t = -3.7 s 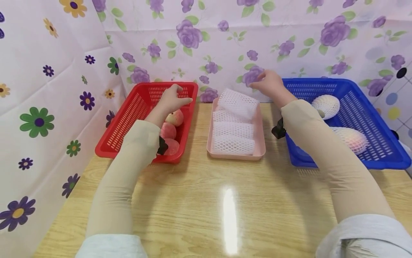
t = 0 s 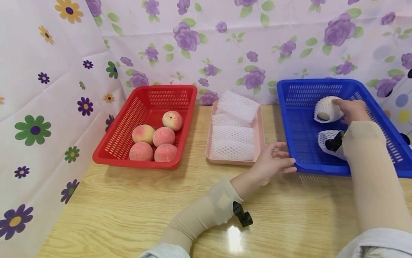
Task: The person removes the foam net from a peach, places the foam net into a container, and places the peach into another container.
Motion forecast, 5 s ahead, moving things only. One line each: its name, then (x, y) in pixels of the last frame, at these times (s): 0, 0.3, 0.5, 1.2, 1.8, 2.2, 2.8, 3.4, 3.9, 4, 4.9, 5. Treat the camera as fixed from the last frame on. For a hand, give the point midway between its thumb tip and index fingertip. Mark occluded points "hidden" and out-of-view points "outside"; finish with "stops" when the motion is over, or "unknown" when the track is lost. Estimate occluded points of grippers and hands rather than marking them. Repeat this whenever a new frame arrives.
pale yellow peach: (329, 109) (328, 109) (326, 110) (322, 111) (321, 111) (318, 111) (317, 111) (321, 105) (320, 100) (320, 99) (311, 99) (307, 101)
white foam net: (328, 110) (327, 110) (325, 110) (322, 111) (322, 111) (319, 111) (317, 111) (320, 106) (320, 101) (320, 100) (311, 101) (307, 103)
left hand: (287, 152) (287, 150) (288, 150) (287, 150) (287, 150) (287, 150) (286, 150) (287, 150) (287, 150) (287, 150) (276, 141) (275, 139)
right hand: (340, 102) (334, 102) (329, 103) (321, 107) (317, 109) (317, 109) (317, 106) (320, 100) unknown

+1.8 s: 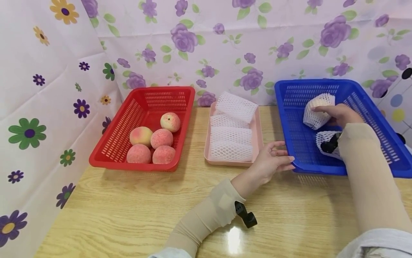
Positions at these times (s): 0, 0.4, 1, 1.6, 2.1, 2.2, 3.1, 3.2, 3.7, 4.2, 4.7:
pale yellow peach: (318, 112) (316, 112) (315, 111) (318, 106) (318, 100) (317, 100) (308, 99) (305, 102) (292, 112) (282, 124) (270, 131)
white foam net: (319, 112) (316, 112) (315, 111) (318, 107) (318, 101) (317, 100) (309, 101) (305, 103) (294, 113) (284, 125) (272, 133)
left hand: (286, 150) (285, 151) (285, 151) (285, 150) (285, 150) (285, 150) (274, 142) (273, 139) (265, 125) (262, 124) (256, 127)
right hand: (314, 110) (314, 110) (314, 106) (317, 101) unknown

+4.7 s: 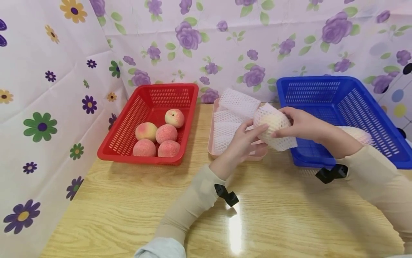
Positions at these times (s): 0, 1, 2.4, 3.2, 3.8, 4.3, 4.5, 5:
pale yellow peach: (272, 126) (252, 134) (255, 134) (252, 137) (249, 138) (246, 138) (245, 138) (241, 138)
white foam net: (274, 128) (251, 133) (254, 134) (252, 136) (252, 138) stops
left hand: (259, 122) (237, 130) (238, 134) (230, 130) (233, 135) stops
right hand: (268, 124) (249, 130) (253, 132) (252, 134) (251, 135) stops

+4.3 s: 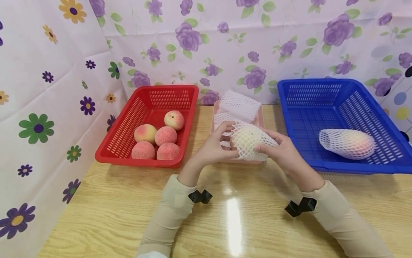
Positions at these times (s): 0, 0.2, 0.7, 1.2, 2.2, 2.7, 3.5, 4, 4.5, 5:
pale yellow peach: (247, 140) (246, 140) (242, 141) (237, 138) (230, 133) (226, 132) (206, 127) (183, 104) (167, 89) (162, 89)
white foam net: (252, 141) (252, 141) (253, 142) (252, 140) (254, 137) (257, 137) (254, 132) (256, 127) (255, 127) (245, 130)
left hand: (235, 139) (235, 139) (235, 139) (231, 135) (228, 130) (224, 129) (203, 122) (181, 100) (165, 84) (159, 82)
right hand: (251, 138) (252, 138) (253, 140) (255, 137) (263, 137) (266, 136) (262, 129) (263, 124) (262, 124) (253, 125)

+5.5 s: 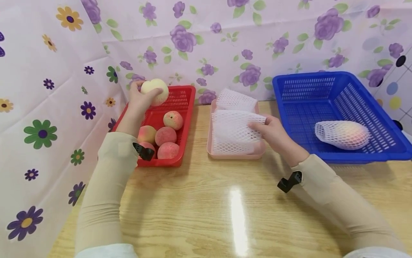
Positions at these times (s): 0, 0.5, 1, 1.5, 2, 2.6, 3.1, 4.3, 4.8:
pale yellow peach: (155, 92) (151, 98) (152, 105) (153, 111) (153, 115) (154, 115) (157, 117) stops
white foam net: (237, 127) (235, 130) (231, 133) stops
left hand: (153, 87) (148, 93) (151, 100) (151, 107) (153, 110) (154, 111) (159, 114) (155, 113) (156, 101)
right hand: (246, 123) (242, 126) (241, 129) (242, 132) (243, 132) (242, 133) (241, 134) (233, 136) (234, 133)

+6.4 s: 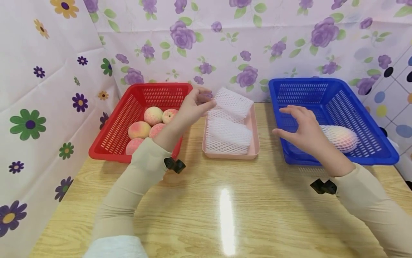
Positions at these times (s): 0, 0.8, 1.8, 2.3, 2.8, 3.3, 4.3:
pink and yellow peach: (342, 140) hidden (341, 138) (339, 138) (340, 141) (337, 141) (330, 140)
white foam net: (337, 139) (337, 139) (332, 137) (331, 137) (332, 139) (331, 139) (323, 139)
left hand: (211, 98) (244, 113) (270, 132) (277, 138) (281, 141) stops
right hand: (273, 122) (303, 119) (325, 130) (329, 135) (337, 139) (336, 139) (324, 136)

